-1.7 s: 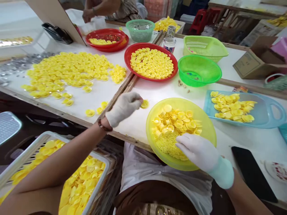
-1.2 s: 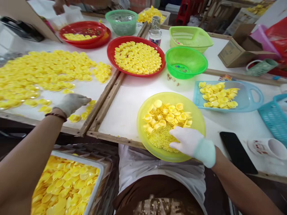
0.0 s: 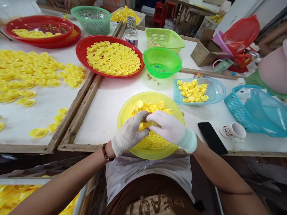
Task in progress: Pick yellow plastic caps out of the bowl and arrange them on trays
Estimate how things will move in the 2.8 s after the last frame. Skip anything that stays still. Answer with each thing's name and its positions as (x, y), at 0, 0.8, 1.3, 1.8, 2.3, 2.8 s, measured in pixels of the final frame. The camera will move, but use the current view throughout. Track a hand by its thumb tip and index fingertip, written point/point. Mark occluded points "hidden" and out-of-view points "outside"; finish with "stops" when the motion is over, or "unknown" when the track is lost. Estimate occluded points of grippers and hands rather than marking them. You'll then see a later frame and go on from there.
yellow plastic cap: (145, 124) (147, 127) (145, 128) (118, 126) (87, 123) (51, 121)
left hand: (146, 127)/(149, 117) (146, 128)/(150, 122) (146, 129)/(148, 125) unknown
right hand: (151, 124)/(147, 125) (149, 127)/(152, 126) (147, 127)/(148, 122) (154, 134)/(154, 136) (148, 147)/(149, 141) (154, 136)/(152, 137)

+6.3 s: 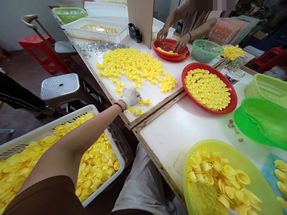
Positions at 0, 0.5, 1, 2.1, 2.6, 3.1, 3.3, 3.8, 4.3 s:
left hand: (141, 98)/(138, 99) (143, 107)/(141, 108) (182, 127)/(178, 126) (144, 103)/(145, 97) (133, 88)/(134, 82) (144, 83)/(141, 76) (194, 121)/(193, 117) (217, 168)/(217, 160) (245, 193)/(233, 185)

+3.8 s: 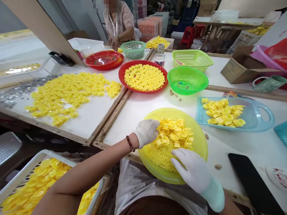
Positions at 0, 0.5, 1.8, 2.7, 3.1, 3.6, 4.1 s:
yellow plastic cap: hidden (163, 137) (118, 114) (91, 129) stops
left hand: (160, 130)/(160, 126) (165, 135)/(165, 135) (115, 112)/(116, 114) (155, 122)/(157, 123) (161, 129)/(162, 129) (169, 138)/(167, 132) (167, 143)/(167, 137)
right hand: (175, 159)/(171, 154) (167, 164)/(165, 160) (170, 165)/(170, 159) (167, 159)/(165, 158) (172, 150)/(168, 149) (178, 138)/(176, 139) (180, 138)/(175, 139)

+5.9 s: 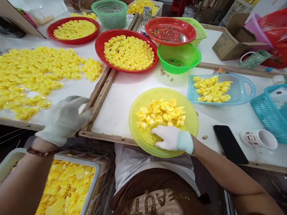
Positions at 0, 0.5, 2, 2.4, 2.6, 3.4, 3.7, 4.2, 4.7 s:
yellow plastic cap: hidden hidden (162, 131) (158, 130) (161, 133) (75, 112) stops
yellow plastic cap: hidden hidden hidden hidden hidden hidden hidden (152, 121) (155, 126)
right hand: (157, 143)/(156, 137) (168, 131)/(166, 132) (168, 125)/(163, 125) (163, 132)/(165, 129) (163, 131)/(165, 136) (162, 137)/(163, 135) (155, 144)/(156, 138) (166, 132)/(163, 132) (163, 126)/(158, 125)

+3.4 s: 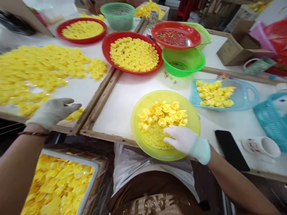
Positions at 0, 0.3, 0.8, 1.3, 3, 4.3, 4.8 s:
yellow plastic cap: hidden hidden (154, 122) (157, 128) hidden (87, 105) (87, 105)
yellow plastic cap: hidden hidden hidden hidden hidden (154, 128) (132, 118)
left hand: (88, 102)/(84, 103) (152, 118)/(153, 116) (159, 125)/(162, 120) (158, 130)/(164, 126) (129, 103)/(129, 102) (157, 132)/(160, 126) unknown
right hand: (164, 139)/(166, 138) (157, 146)/(159, 140) (169, 134)/(166, 134) (167, 128)/(162, 127) (160, 142)/(163, 138) (167, 137)/(167, 140) (158, 144)/(160, 140)

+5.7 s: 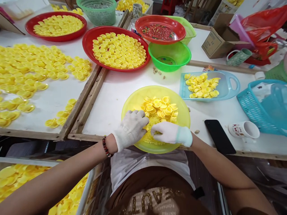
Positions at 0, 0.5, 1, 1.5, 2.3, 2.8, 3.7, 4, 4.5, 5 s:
yellow plastic cap: hidden (149, 124) (151, 125) (148, 125) (47, 114) (51, 113) stops
left hand: (145, 128)/(147, 122) (146, 127)/(146, 123) (149, 128)/(149, 121) (148, 128)/(148, 123) (54, 109)/(44, 112) (137, 115)/(133, 114) (147, 122)/(148, 117) (152, 124)/(149, 120) (150, 125)/(151, 124) (148, 124)/(148, 117)
right hand: (155, 136)/(154, 138) (154, 124)/(151, 127) (160, 124)/(157, 127) (156, 126)/(153, 125) (152, 142)/(155, 141) (153, 135)/(151, 136) (150, 119)/(148, 121) (156, 119)/(152, 120) (150, 125)/(154, 120) (153, 122)/(155, 123)

